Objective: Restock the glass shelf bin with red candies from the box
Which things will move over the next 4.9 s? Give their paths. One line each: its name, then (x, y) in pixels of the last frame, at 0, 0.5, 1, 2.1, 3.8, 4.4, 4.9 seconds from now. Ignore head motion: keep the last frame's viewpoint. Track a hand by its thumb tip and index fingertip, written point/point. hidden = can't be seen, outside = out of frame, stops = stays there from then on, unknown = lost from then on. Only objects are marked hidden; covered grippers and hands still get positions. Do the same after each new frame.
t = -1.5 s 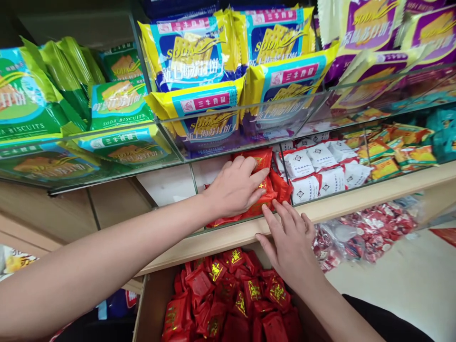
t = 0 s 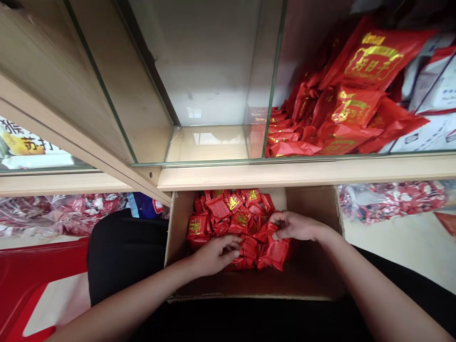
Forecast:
red candy packet with gold print: (274, 250) (246, 223) (238, 223) (250, 230) (272, 96) (276, 99) (276, 99)
left hand: (242, 252)/(245, 241) (249, 254)/(244, 241) (238, 228)/(233, 215) (236, 216)/(229, 226) unknown
right hand: (275, 237)/(272, 232) (254, 221)/(254, 220) (251, 217)/(248, 213) (268, 219)/(277, 228) (291, 98)/(273, 108) (260, 228)/(255, 217) (257, 208)/(258, 223)

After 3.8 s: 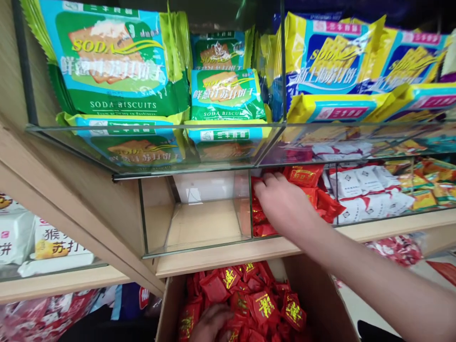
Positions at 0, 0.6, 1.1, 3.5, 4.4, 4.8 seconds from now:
red candy packet with gold print: hidden (265, 317) (265, 328) hidden (262, 188) (262, 188)
right hand: (269, 198)/(259, 200) (269, 313)/(261, 297) (261, 288)/(266, 307) outside (248, 315)/(240, 291) (238, 340)/(231, 333)

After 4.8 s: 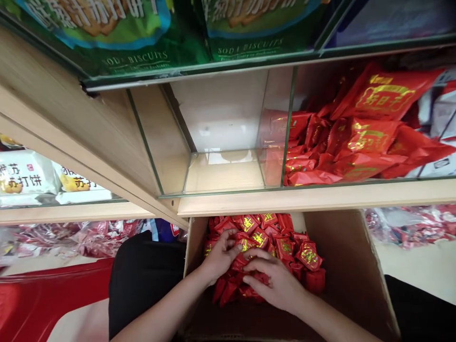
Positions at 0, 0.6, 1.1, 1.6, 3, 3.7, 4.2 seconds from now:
red candy packet with gold print: (244, 247) (282, 257) (320, 288) (355, 249) (362, 247) (373, 244) (387, 237)
left hand: (249, 244)/(242, 231) (261, 231)/(260, 244) (313, 247)/(293, 264) (387, 303)/(360, 257) (342, 220)/(352, 211) (353, 216)/(365, 203) (386, 215)/(396, 204)
right hand: (252, 270)/(245, 264) (298, 234)/(297, 246) (338, 261)/(332, 251) (396, 253)/(404, 239) (417, 223)/(385, 229) (435, 220)/(404, 233) (452, 211)/(419, 230)

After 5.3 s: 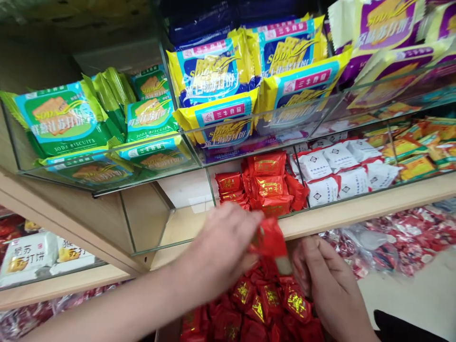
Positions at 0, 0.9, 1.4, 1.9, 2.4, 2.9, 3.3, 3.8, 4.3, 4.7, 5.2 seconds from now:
red candy packet with gold print: (269, 237) hidden hidden (231, 188) stops
red candy packet with gold print: hidden hidden hidden hidden (231, 298) (243, 297) (253, 298) (256, 299) (262, 298) stops
left hand: (256, 251)/(263, 218) (238, 188)/(234, 185) (239, 194)/(246, 188) outside/(255, 317) (220, 304)/(225, 295) (223, 277)/(229, 294) (227, 277)/(235, 292) (228, 278)/(237, 293) (233, 274)/(242, 288) stops
right hand: (301, 243)/(302, 266) (282, 247)/(294, 273) (269, 260)/(287, 278) (247, 295)/(246, 294) (237, 297)/(242, 291) (257, 258)/(259, 282) (268, 258)/(269, 280) (269, 255)/(272, 281) (275, 250)/(274, 276) (277, 249)/(280, 276) (274, 252)/(276, 278)

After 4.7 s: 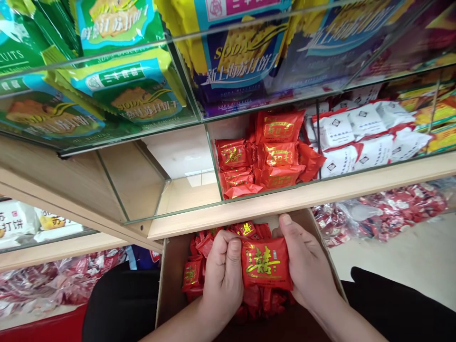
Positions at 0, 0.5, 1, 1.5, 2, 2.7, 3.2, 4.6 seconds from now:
red candy packet with gold print: (266, 262) (265, 263) (265, 263) (268, 263) (268, 263) (270, 263) (272, 263) (282, 255)
left hand: (236, 241)/(243, 252) (235, 241)/(243, 254) (235, 240)/(243, 253) (238, 240)/(248, 247) (271, 293)/(259, 233) (272, 290)/(264, 239) (276, 291)/(271, 238) (291, 294)/(285, 234)
right hand: (283, 218)/(283, 244) (278, 221)/(278, 245) (277, 221)/(280, 246) (282, 219)/(282, 244) (283, 218)/(282, 241) (283, 219)/(283, 245) (287, 218)/(289, 242) (303, 217)/(305, 244)

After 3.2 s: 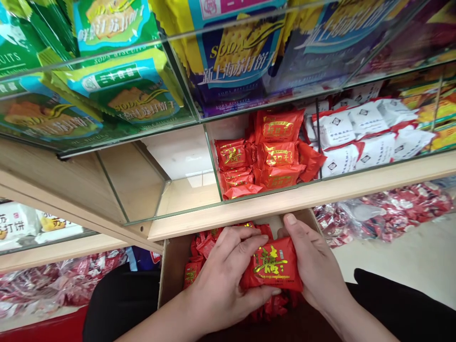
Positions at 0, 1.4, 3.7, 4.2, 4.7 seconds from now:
red candy packet with gold print: (273, 265) (287, 258) (230, 157) stops
red candy packet with gold print: hidden hidden (239, 288) (236, 271) (241, 265)
left hand: (277, 294)/(271, 239) (292, 297)/(285, 235) unknown
right hand: (287, 219)/(289, 243) (304, 218)/(305, 245) (250, 289)/(239, 276) (235, 259)/(235, 255) (244, 244)/(251, 258)

